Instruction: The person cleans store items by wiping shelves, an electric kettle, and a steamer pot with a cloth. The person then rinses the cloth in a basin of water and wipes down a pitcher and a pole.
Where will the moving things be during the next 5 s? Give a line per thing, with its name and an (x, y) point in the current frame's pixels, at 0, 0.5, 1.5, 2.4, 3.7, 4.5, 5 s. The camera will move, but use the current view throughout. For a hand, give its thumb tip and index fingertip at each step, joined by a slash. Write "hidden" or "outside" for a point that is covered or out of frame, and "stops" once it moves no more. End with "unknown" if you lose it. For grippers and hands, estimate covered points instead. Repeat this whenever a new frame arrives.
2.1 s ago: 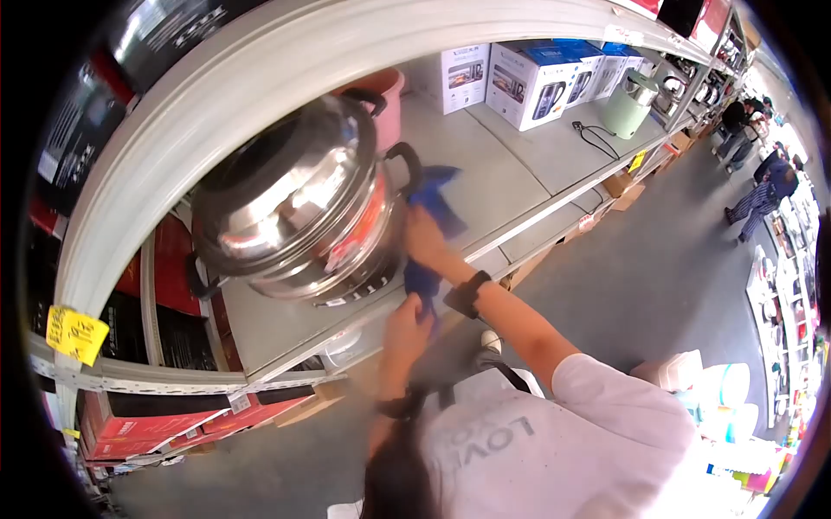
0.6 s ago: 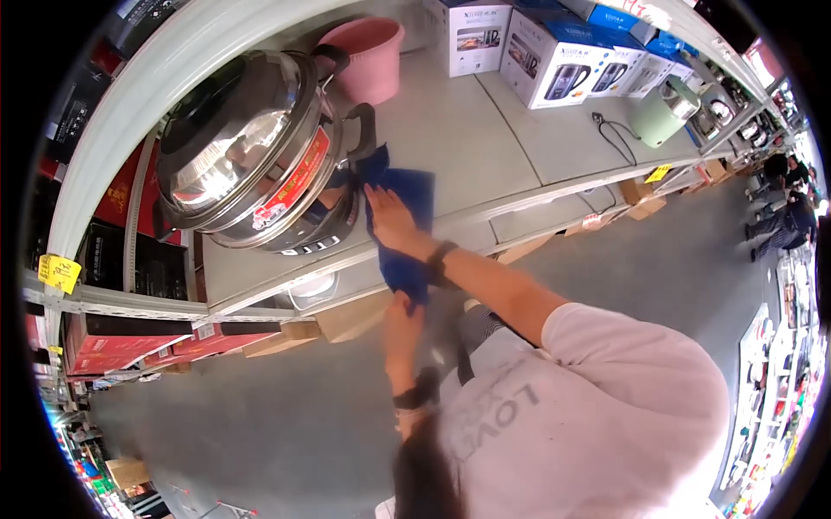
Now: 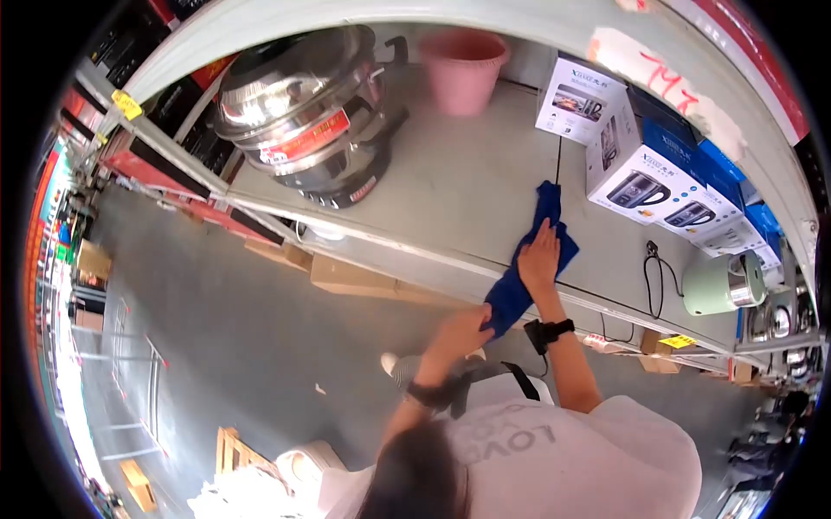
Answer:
blue cloth: (530, 263) (432, 377) outside outside outside hidden hidden
left hand: (491, 330)/(483, 319) (456, 428)/(446, 425) outside outside outside unknown
right hand: (529, 243)/(549, 220) (435, 348)/(432, 338) outside outside outside unknown

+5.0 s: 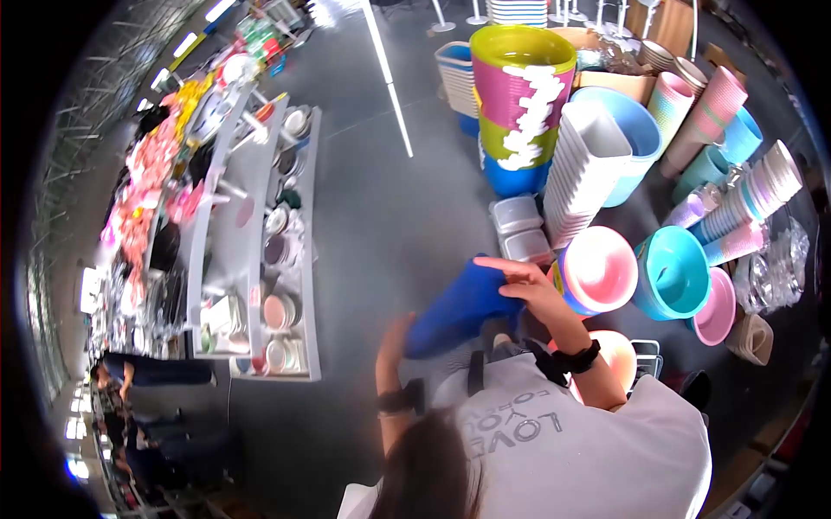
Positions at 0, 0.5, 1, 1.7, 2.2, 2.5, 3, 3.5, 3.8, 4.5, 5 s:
blue cloth: (460, 309) (446, 118) (466, 43) (475, 19) (478, 33) (497, 45) (550, 60) (516, 19) (540, 49) (516, 68) (515, 65)
left hand: (408, 317)/(411, 319) (381, 148)/(382, 147) (432, 41)/(434, 45) (478, 1)/(484, 2) (464, 38)/(475, 37) (477, 46)/(492, 43) (487, 41)/(489, 43) (496, 25)/(500, 27) stops
right hand: (505, 295)/(480, 265) (483, 100)/(479, 88) (484, 50)/(497, 30) (470, 31)/(480, 34) (471, 35)/(477, 38) (511, 48)/(524, 43) (570, 46)/(572, 38) (510, 20)/(511, 13) (566, 45)/(575, 42) (503, 65)/(515, 62) (503, 61)/(519, 63)

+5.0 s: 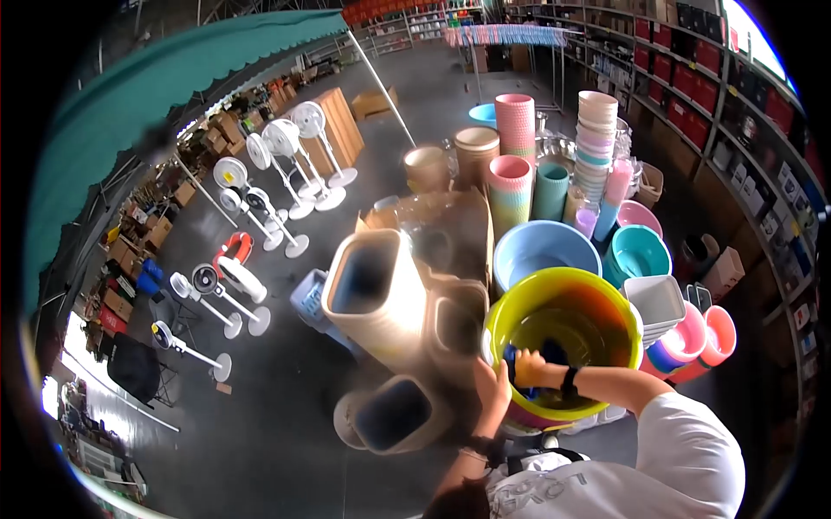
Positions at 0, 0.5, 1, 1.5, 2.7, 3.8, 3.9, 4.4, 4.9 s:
blue cloth: (530, 365) (515, 313) (508, 376) (680, 418) hidden (818, 277) (820, 275) (820, 269) hidden
left hand: (504, 360)/(481, 354) (501, 358)/(479, 353) (497, 361)/(495, 350) (668, 432)/(671, 421) unknown
right hand: (515, 379)/(520, 356) (516, 308)/(526, 295) (521, 397)/(521, 362) (675, 432)/(680, 417) unknown

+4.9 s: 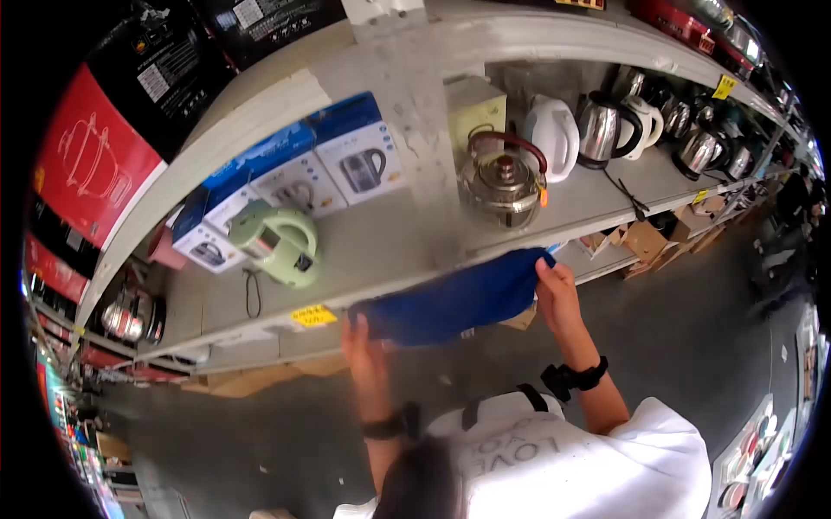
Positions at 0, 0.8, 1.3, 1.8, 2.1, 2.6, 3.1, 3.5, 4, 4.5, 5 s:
blue cloth: (451, 301) (442, 224) (431, 118) (440, 206) (338, 267) (249, 242) (255, 241) (265, 232) (267, 238) (261, 244) (271, 288)
left hand: (361, 315)/(361, 301) (425, 232)/(415, 216) (410, 139)/(407, 119) (423, 256)/(419, 238) (316, 283)/(302, 273) (233, 233)/(231, 221) (232, 220)/(234, 219) (254, 220)/(250, 217) (243, 213)/(237, 208) (240, 246)/(237, 249) (249, 272)/(248, 268)
right hand: (541, 258)/(526, 257) (445, 218)/(459, 202) (416, 104)/(428, 71) (433, 216)/(438, 185) (368, 268)/(368, 238) (259, 228)/(269, 206) (260, 208)/(271, 208) (276, 203)/(286, 208) (269, 206)/(278, 210) (269, 205)/(278, 208) (282, 265)/(293, 251)

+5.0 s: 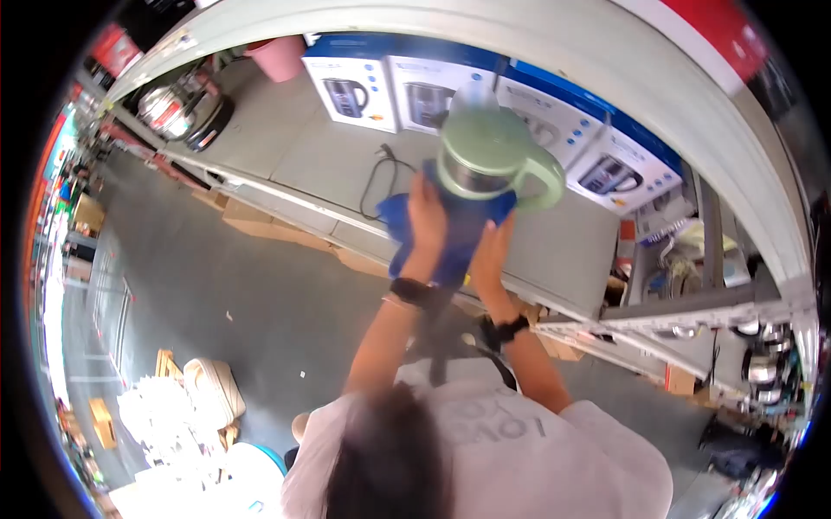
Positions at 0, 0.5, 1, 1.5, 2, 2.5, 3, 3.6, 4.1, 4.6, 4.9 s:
blue cloth: (449, 230) (399, 262) (216, 254) (146, 219) (123, 133) (142, 113) (155, 130) (174, 143) (178, 144) (186, 127) (190, 141)
left hand: (430, 185)/(425, 175) (350, 256)/(353, 247) (183, 283)/(186, 281) (120, 249)/(120, 248) (115, 152)/(111, 145) (137, 110)/(132, 101) (152, 127)/(155, 121) (171, 149)/(174, 142) (173, 150)/(176, 146) (166, 159)/(171, 148) (164, 152)/(168, 141)
right hand: (491, 221)/(507, 208) (432, 234)/(423, 230) (249, 209)/(256, 222) (176, 158)/(174, 165) (136, 118)/(140, 107) (149, 98)/(157, 87) (161, 139)/(159, 128) (182, 136)/(189, 129) (186, 130)/(191, 126) (207, 97)/(214, 88) (222, 114)/(228, 109)

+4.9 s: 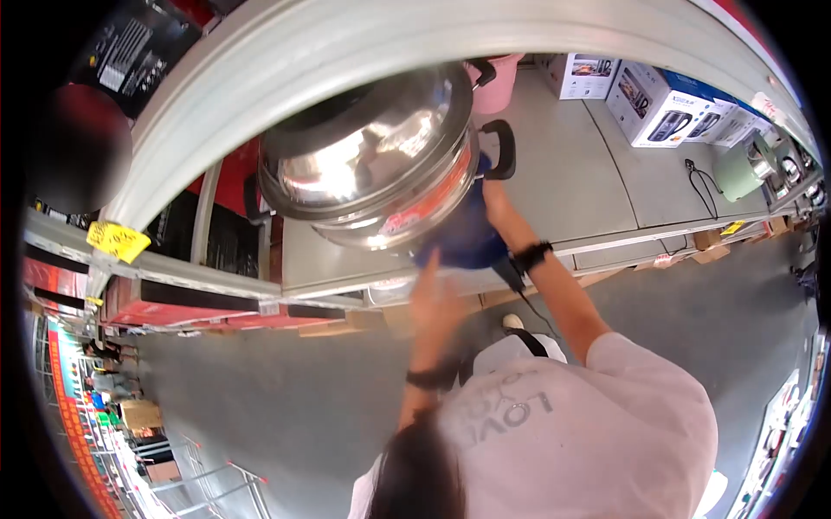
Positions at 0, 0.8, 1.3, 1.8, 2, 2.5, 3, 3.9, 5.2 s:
blue cloth: (467, 234) (498, 205) (506, 192) (419, 250) (321, 268) (253, 232) (271, 234) (279, 243) (516, 175)
left hand: (449, 277)/(435, 251) (480, 246)/(473, 218) (474, 266)/(467, 238) (374, 280)/(367, 253) (321, 274)/(322, 253) (231, 195)/(207, 172) (251, 182)/(250, 174) (235, 219)/(232, 220) (509, 224)/(484, 184)
right hand: (481, 172)/(471, 163) (504, 155)/(507, 141) (499, 115)/(488, 114) (508, 224)/(505, 212) (422, 288)/(413, 255) (270, 259)/(280, 257) (278, 251)/(284, 246) (329, 258)/(336, 252) (522, 106)/(519, 69)

